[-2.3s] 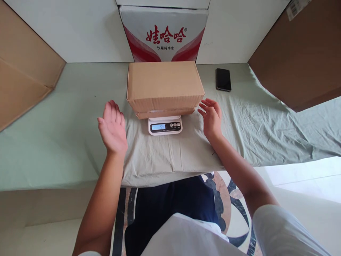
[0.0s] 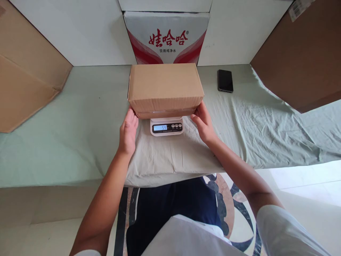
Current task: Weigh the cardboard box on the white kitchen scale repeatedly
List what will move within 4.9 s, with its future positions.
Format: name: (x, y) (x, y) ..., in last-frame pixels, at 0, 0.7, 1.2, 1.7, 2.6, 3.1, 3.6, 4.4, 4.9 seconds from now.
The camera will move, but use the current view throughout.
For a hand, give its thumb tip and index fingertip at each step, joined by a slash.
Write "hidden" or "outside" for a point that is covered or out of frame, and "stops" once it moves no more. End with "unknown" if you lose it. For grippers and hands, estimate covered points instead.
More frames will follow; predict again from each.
small brown cardboard box: (165, 90) (159, 61) (162, 71) (163, 71) (164, 71) (164, 71) (164, 71) (163, 71) (161, 58)
left hand: (125, 121)/(135, 102) (128, 75)/(138, 79) (133, 79)/(140, 78) (139, 81)/(145, 76) (126, 80)/(136, 80) (143, 85)/(144, 79) (142, 87)/(145, 79) (142, 87)/(144, 79) (136, 86)/(138, 73)
right hand: (191, 116)/(190, 96) (170, 80)/(179, 58) (170, 81)/(176, 67) (176, 80)/(180, 68) (186, 78)/(188, 71) (179, 81)/(183, 73) (179, 83)/(184, 74) (178, 84)/(183, 72) (179, 77)/(184, 60)

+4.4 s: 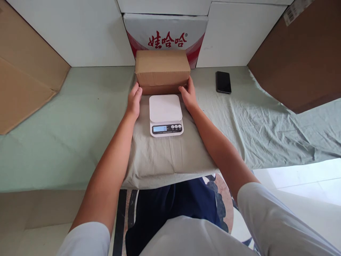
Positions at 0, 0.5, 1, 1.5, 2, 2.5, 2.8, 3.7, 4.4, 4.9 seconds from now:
small brown cardboard box: (163, 72) (161, 59) (166, 84) (166, 89) (167, 91) stops
left hand: (141, 88)/(143, 80) (136, 87)/(137, 74) (133, 128)/(129, 104) (135, 130)/(133, 106) (136, 130)/(135, 107) (135, 129)/(134, 107) (135, 128)/(136, 107) (134, 127)/(134, 107) (132, 126)/(132, 106) (126, 123)/(127, 103)
right hand: (177, 85)/(182, 74) (178, 79)/(183, 62) (186, 108)/(196, 89) (188, 114)/(195, 96) (188, 114)/(194, 98) (187, 114)/(194, 97) (187, 114)/(193, 99) (190, 111)/(196, 100) (194, 110)/(199, 98) (197, 105)/(201, 97)

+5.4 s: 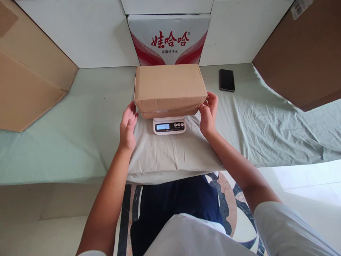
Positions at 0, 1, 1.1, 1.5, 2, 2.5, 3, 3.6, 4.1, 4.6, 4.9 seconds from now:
left hand: (131, 120)/(133, 102) (130, 121)/(133, 101) (129, 121)/(133, 101) (131, 121)/(134, 101) (131, 120)/(135, 101) (133, 121)/(137, 100) (136, 123)/(139, 101) (139, 123)/(143, 102) (138, 121)/(144, 103) (130, 115)/(139, 102) (131, 111)/(137, 101)
right hand: (200, 103)/(204, 95) (203, 101)/(203, 97) (203, 101)/(203, 97) (202, 102)/(201, 97) (202, 102)/(201, 98) (201, 103)/(200, 98) (198, 107)/(201, 90) (196, 107)/(192, 96) stops

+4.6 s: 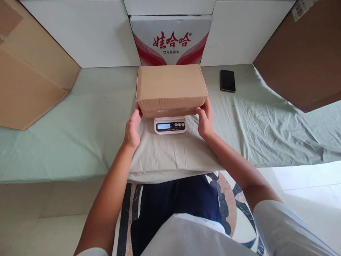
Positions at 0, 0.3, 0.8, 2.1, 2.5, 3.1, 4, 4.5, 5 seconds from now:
small brown cardboard box: (172, 90) (172, 91) (172, 91) (169, 67) (162, 65) (167, 71) stops
left hand: (132, 115)/(140, 102) (133, 111)/(139, 101) (134, 113)/(134, 96) (107, 86)/(139, 79) unknown
right hand: (196, 107)/(193, 99) (196, 107)/(193, 98) (196, 107)/(194, 97) (194, 90)/(195, 73) (181, 72)/(183, 62) (181, 76)/(183, 72) (196, 76)/(197, 73) (196, 76)/(194, 72) (187, 78)/(184, 75)

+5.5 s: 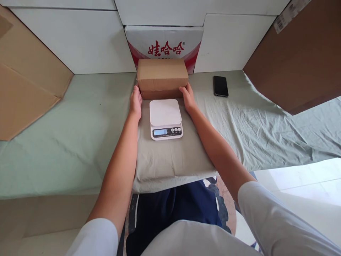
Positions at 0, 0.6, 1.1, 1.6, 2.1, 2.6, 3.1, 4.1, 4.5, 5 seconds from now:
small brown cardboard box: (163, 78) (160, 70) (164, 80) (167, 94) (167, 97) stops
left hand: (135, 81)/(143, 81) (130, 81)/(138, 78) (124, 111)/(139, 95) (133, 124)/(142, 108) (131, 125)/(140, 109) (132, 125)/(140, 109) (131, 125)/(139, 109) (128, 125)/(133, 107) (123, 123)/(129, 106) (124, 123)/(130, 106)
right hand: (178, 85)/(178, 82) (179, 80)/(179, 73) (186, 102)/(191, 80) (187, 116)/(190, 99) (187, 119)/(189, 99) (186, 118)/(189, 100) (186, 118)/(190, 99) (193, 117)/(204, 94) (195, 115)/(202, 94) (194, 116)/(199, 95)

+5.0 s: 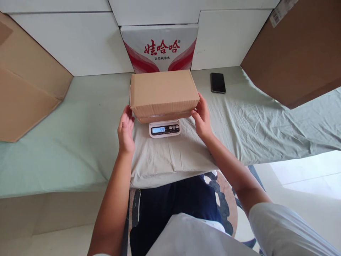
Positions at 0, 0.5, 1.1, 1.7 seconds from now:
right hand: (191, 113)/(196, 92) (189, 113)/(195, 93) (187, 116)/(196, 91) (198, 111)/(202, 91)

